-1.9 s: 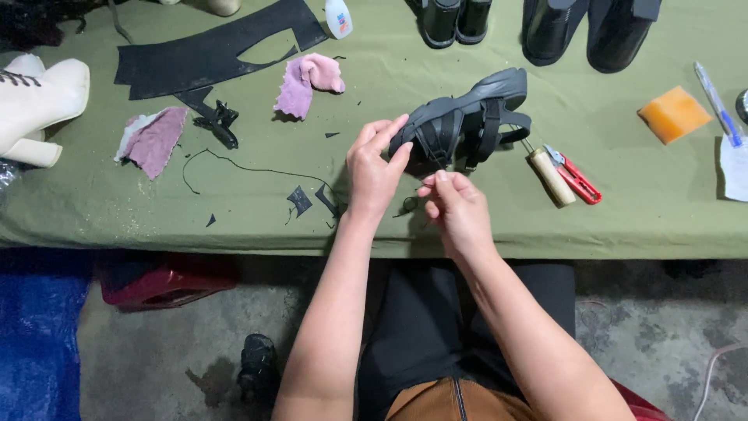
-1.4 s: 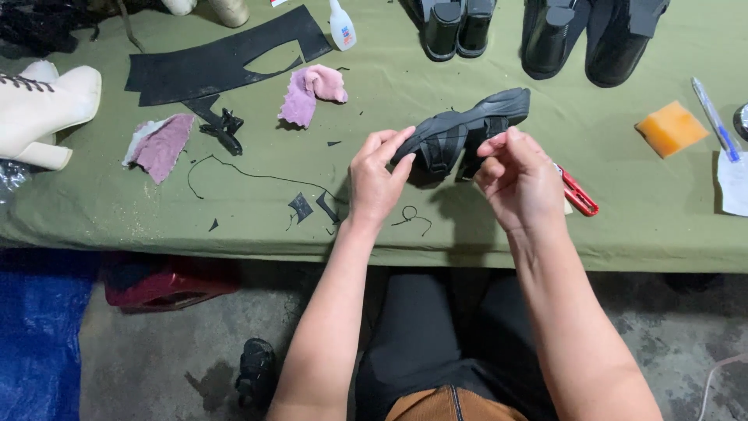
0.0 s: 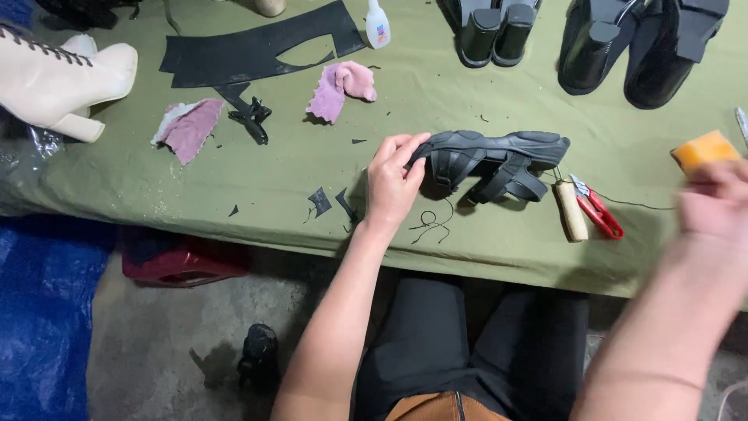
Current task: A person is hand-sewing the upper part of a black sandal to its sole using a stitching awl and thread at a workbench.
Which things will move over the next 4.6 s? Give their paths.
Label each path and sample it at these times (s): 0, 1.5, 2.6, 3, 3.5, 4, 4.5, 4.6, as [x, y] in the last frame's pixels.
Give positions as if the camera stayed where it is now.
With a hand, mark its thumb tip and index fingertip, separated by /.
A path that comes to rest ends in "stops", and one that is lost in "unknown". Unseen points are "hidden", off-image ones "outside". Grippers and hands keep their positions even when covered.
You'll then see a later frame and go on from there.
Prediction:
black sandal: [491, 161] [455, 165] [481, 159] [485, 160] [488, 159] [493, 160] [467, 160] [464, 160]
long black thread: [619, 202] [597, 242] [555, 166] [621, 154] [639, 143] [656, 132] [638, 130] [633, 131]
right hand: [743, 154]/[742, 158] [453, 142]/[469, 161] [583, 109]/[585, 133] [700, 90]/[694, 125] unknown

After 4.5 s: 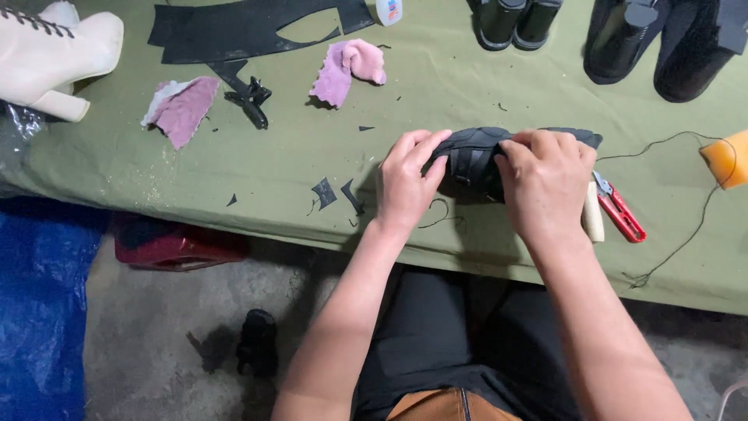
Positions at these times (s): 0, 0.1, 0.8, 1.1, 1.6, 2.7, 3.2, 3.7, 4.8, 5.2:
black sandal: [491, 158] [488, 158] [484, 156] [482, 153] [493, 152] [505, 157] [526, 157] [535, 140] [535, 147] [535, 150]
long black thread: [690, 134] [688, 135] [680, 143] [684, 140] [681, 141] [693, 142] [713, 141] [641, 99] [657, 163] [657, 163]
left hand: [443, 156]/[447, 133] [442, 155]/[447, 132] [442, 150]/[447, 125] [441, 148]/[447, 124] [441, 146]/[448, 122] [446, 143]/[459, 143] [445, 150]/[464, 149] [457, 151]/[469, 134] [458, 158]/[470, 138] [458, 161]/[470, 142]
right hand: [502, 158]/[503, 147] [503, 154]/[501, 153] [498, 138]/[499, 135] [485, 151]/[493, 142] [510, 143]/[524, 153] [521, 143]/[538, 158] [564, 151]/[576, 158] outside [641, 167]/[672, 216] [563, 369]/[616, 409]

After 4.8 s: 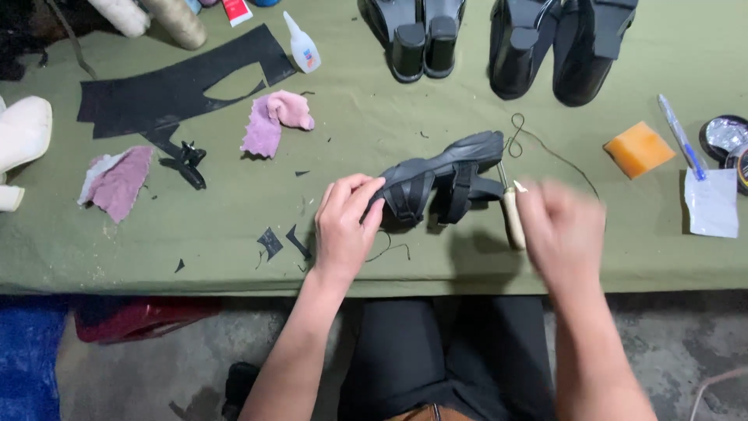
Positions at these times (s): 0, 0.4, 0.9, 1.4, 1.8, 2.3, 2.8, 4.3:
black sandal: [441, 178] [442, 180] [427, 181] [426, 199] [435, 198] [437, 200] [438, 185] [442, 182]
wooden-handled stitching awl: [513, 214] [513, 214] [513, 214] [513, 214] [513, 214] [513, 214] [512, 206] [518, 263]
left hand: [376, 197]/[380, 179] [377, 200]/[381, 182] [370, 197]/[363, 164] [364, 205]/[359, 168] [376, 208]/[367, 171] [376, 207]/[368, 171] [375, 200]/[364, 164] [378, 203]/[369, 173]
right hand: [528, 186]/[559, 226] [501, 383]/[551, 415] [488, 275]/[509, 254] [508, 249]/[527, 240] [524, 276]/[540, 267] [525, 261]/[537, 252] [508, 229]/[531, 213] [525, 290]/[508, 247]

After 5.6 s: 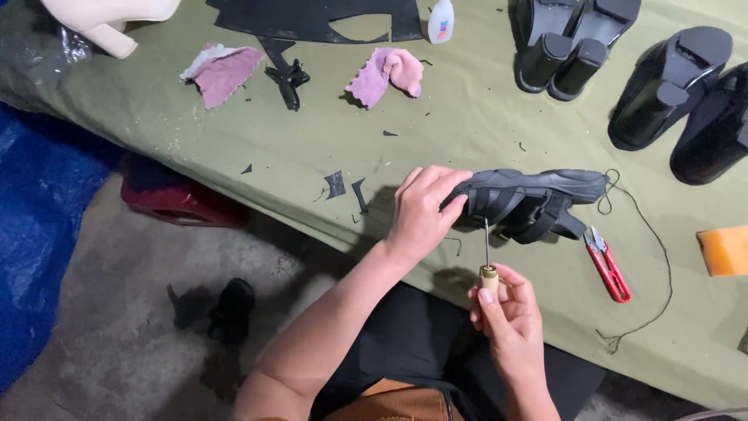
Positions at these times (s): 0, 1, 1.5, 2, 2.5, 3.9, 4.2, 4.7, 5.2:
black sandal: [520, 200] [526, 175] [528, 171] [530, 169] [531, 173] [529, 175] [531, 173] [538, 170] [553, 175]
wooden-handled stitching awl: [489, 277] [480, 236] [505, 215] [489, 215] [479, 225] [490, 221] [494, 220] [499, 220] [500, 221]
left hand: [460, 192]/[468, 173] [464, 165]/[467, 146] [465, 163]/[470, 145] [467, 158]/[468, 140] [468, 165]/[474, 148] [467, 174]/[473, 149] [466, 174]/[473, 147] [477, 164]/[483, 150] [517, 165]/[520, 150]
right hand: [485, 292]/[490, 268] [481, 251]/[488, 233] [505, 227]/[504, 208] [490, 224]/[482, 222] [485, 228]/[474, 224] [495, 228]/[484, 224] [499, 227]/[485, 221] [503, 225]/[489, 221] [503, 228]/[491, 216]

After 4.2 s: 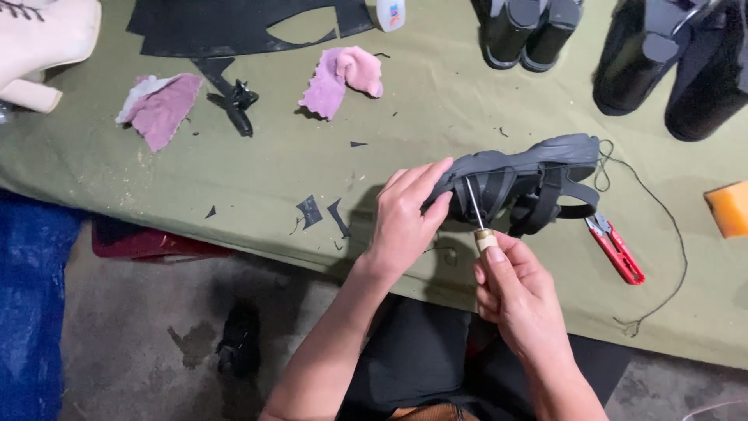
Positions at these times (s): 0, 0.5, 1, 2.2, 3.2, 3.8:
black sandal: [518, 180] [526, 183] [544, 183] [521, 189] stops
wooden-handled stitching awl: [485, 241] [491, 238] [490, 238] [505, 342] [592, 233] [491, 256]
left hand: [445, 190]/[448, 161] [455, 184]/[459, 170] [500, 176]/[501, 160] [445, 195]/[447, 166] stops
right hand: [492, 247]/[476, 238] [497, 242]/[480, 236] [497, 244]/[482, 229] [518, 349]/[490, 344] [618, 230]/[553, 223] [497, 252]/[481, 258]

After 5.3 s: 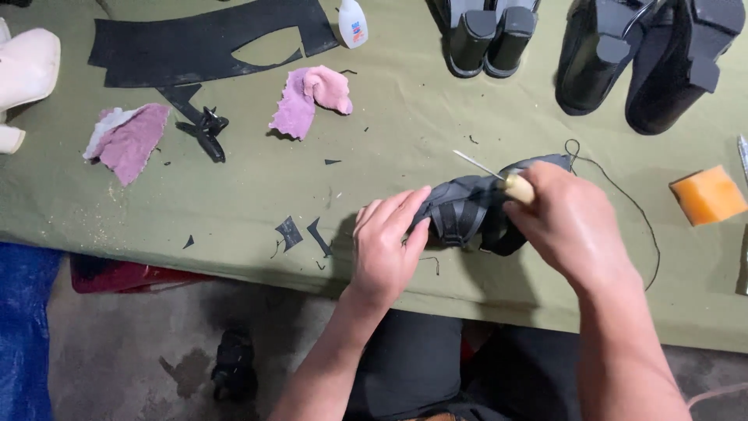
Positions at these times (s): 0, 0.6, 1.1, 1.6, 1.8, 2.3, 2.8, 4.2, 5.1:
black sandal: [482, 208] [485, 204] [486, 203] [488, 199] [489, 200] [489, 212] [505, 205] stops
wooden-handled stitching awl: [515, 187] [526, 252] [410, 349] [446, 343] [462, 341] [505, 334] [469, 256] [472, 266] [466, 254]
long black thread: [640, 213] [628, 209] [462, 282] [364, 293] [342, 296] [412, 285] stops
left hand: [422, 217]/[425, 191] [416, 213]/[419, 186] [419, 213]/[420, 182] [420, 206]/[424, 172] [421, 207]/[425, 173] [424, 210]/[440, 208] [433, 210]/[433, 185] [426, 205]/[439, 197] [428, 208]/[435, 200]
right hand: [519, 206]/[530, 202] [502, 271]/[521, 273] [369, 359]/[391, 358] unknown

